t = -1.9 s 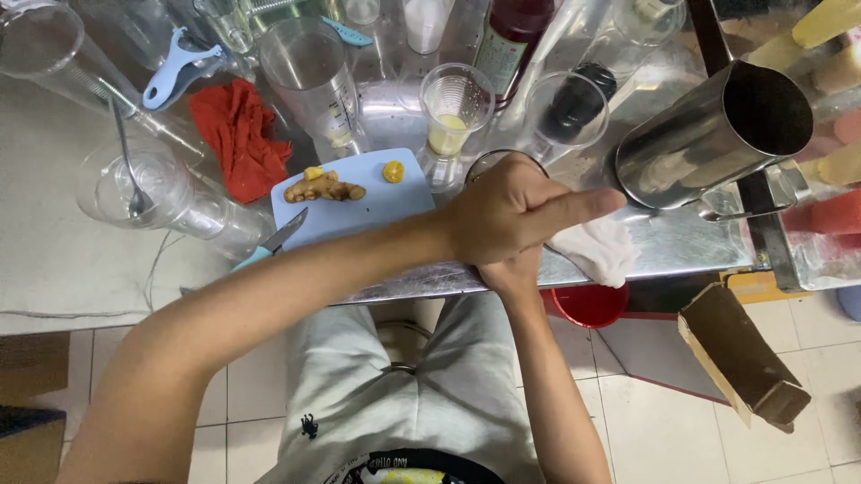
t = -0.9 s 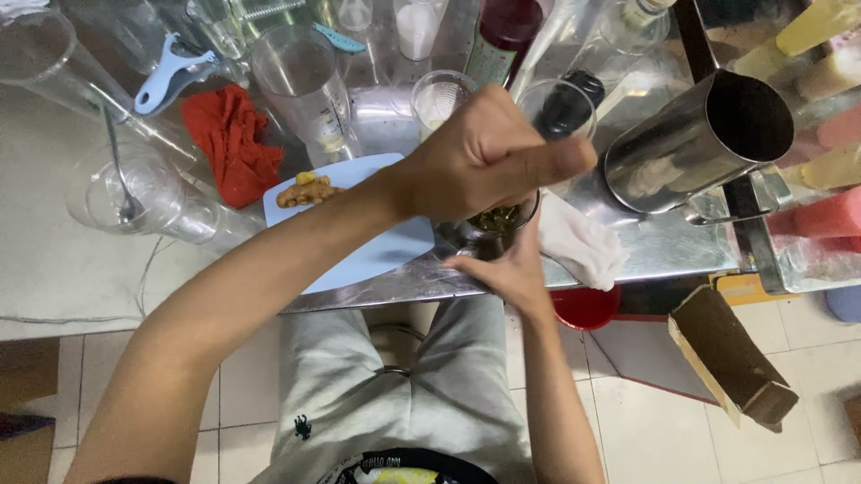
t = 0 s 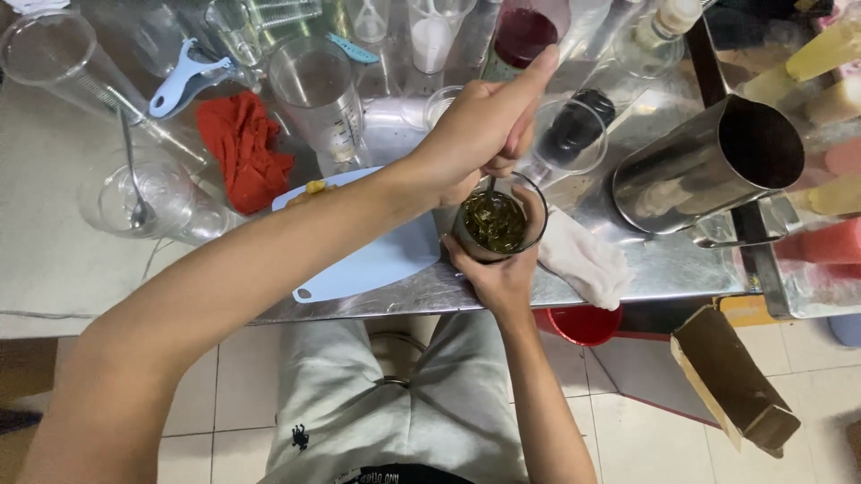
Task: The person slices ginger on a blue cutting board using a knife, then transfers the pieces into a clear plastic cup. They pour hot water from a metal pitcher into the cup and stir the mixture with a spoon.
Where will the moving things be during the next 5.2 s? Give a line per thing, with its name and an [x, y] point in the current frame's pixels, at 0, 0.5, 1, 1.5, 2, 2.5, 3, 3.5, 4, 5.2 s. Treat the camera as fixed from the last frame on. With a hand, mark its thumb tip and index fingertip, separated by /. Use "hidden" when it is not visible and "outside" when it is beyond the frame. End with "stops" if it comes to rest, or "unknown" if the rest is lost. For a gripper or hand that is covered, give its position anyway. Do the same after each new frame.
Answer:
left hand: [556, 56]/[502, 140] [639, 72]/[531, 185] [563, 204]/[497, 254] [579, 114]/[504, 213] [574, 86]/[515, 168] [542, 45]/[508, 139] [605, 86]/[547, 195] [567, 199]/[505, 269] [557, 147]/[513, 232] [602, 89]/[539, 198]
right hand: [447, 240]/[514, 189] [448, 238]/[513, 193] [460, 246]/[487, 212] [450, 241]/[518, 189] [448, 240]/[512, 186] [447, 241]/[513, 190] [454, 247]/[523, 188] [450, 247]/[511, 193] [452, 243]/[510, 191] [453, 244]/[520, 186]

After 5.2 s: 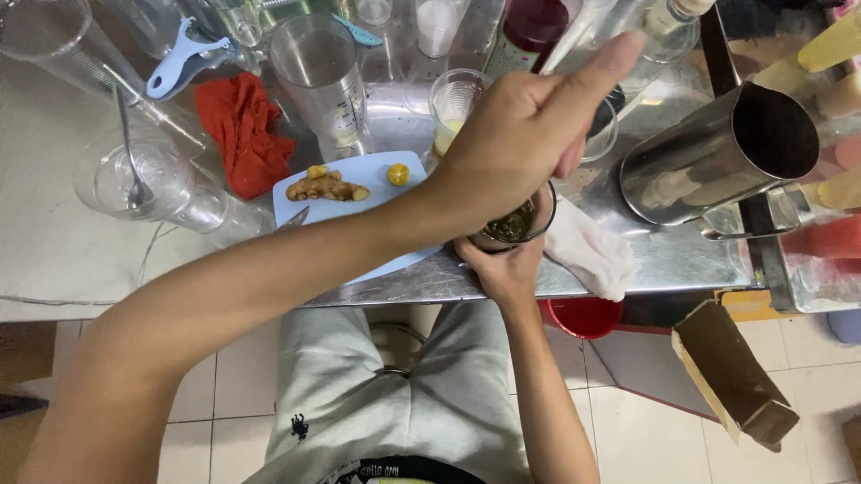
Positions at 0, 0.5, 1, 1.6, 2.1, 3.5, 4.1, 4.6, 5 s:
long metal spoon: hidden hidden hidden [502, 175] hidden hidden [483, 184] [479, 170] [477, 163]
left hand: [629, 56]/[553, 179] [573, 169]/[510, 230] [601, 120]/[536, 212] [585, 47]/[538, 143] [622, 82]/[559, 168] [625, 185]/[563, 219] [533, 128]/[474, 171] [521, 87]/[455, 153] [515, 67]/[456, 145]
right hand: [458, 232]/[528, 173] [462, 235]/[535, 178] [462, 232]/[539, 174] [451, 229]/[521, 176] [450, 229]/[528, 172] [458, 236]/[521, 190] [452, 230]/[523, 178] stops

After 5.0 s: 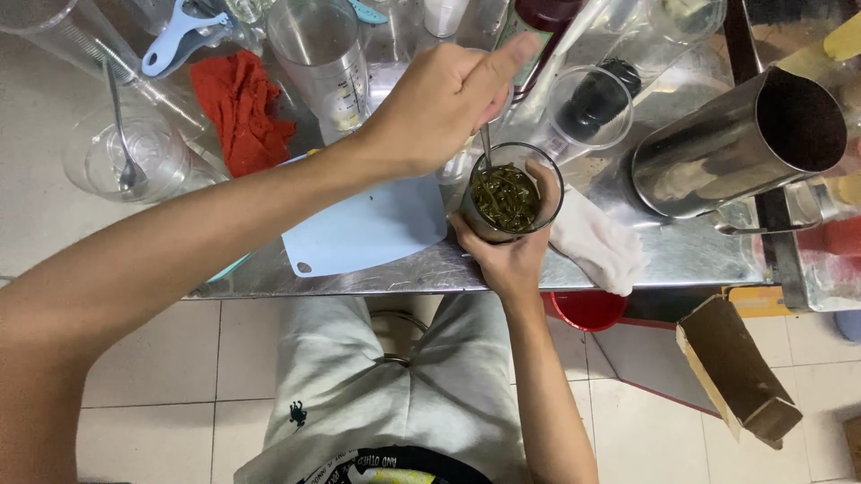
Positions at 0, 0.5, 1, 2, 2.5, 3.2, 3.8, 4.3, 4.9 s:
long metal spoon: [486, 147] [506, 160] hidden hidden [500, 156] [497, 144] [493, 135] hidden hidden
left hand: [530, 41]/[464, 127] [571, 67]/[478, 144] [610, 232]/[507, 238] [603, 234]/[509, 195] [570, 83]/[488, 145] [549, 35]/[482, 124] [532, 13]/[476, 115] [625, 206]/[507, 222] [570, 228]/[518, 228]
right hand: [455, 218]/[528, 164] [457, 218]/[529, 166] [466, 228]/[538, 175] [462, 221]/[490, 194] [456, 215]/[530, 165] [455, 216]/[529, 164] [455, 218]/[531, 165] stops

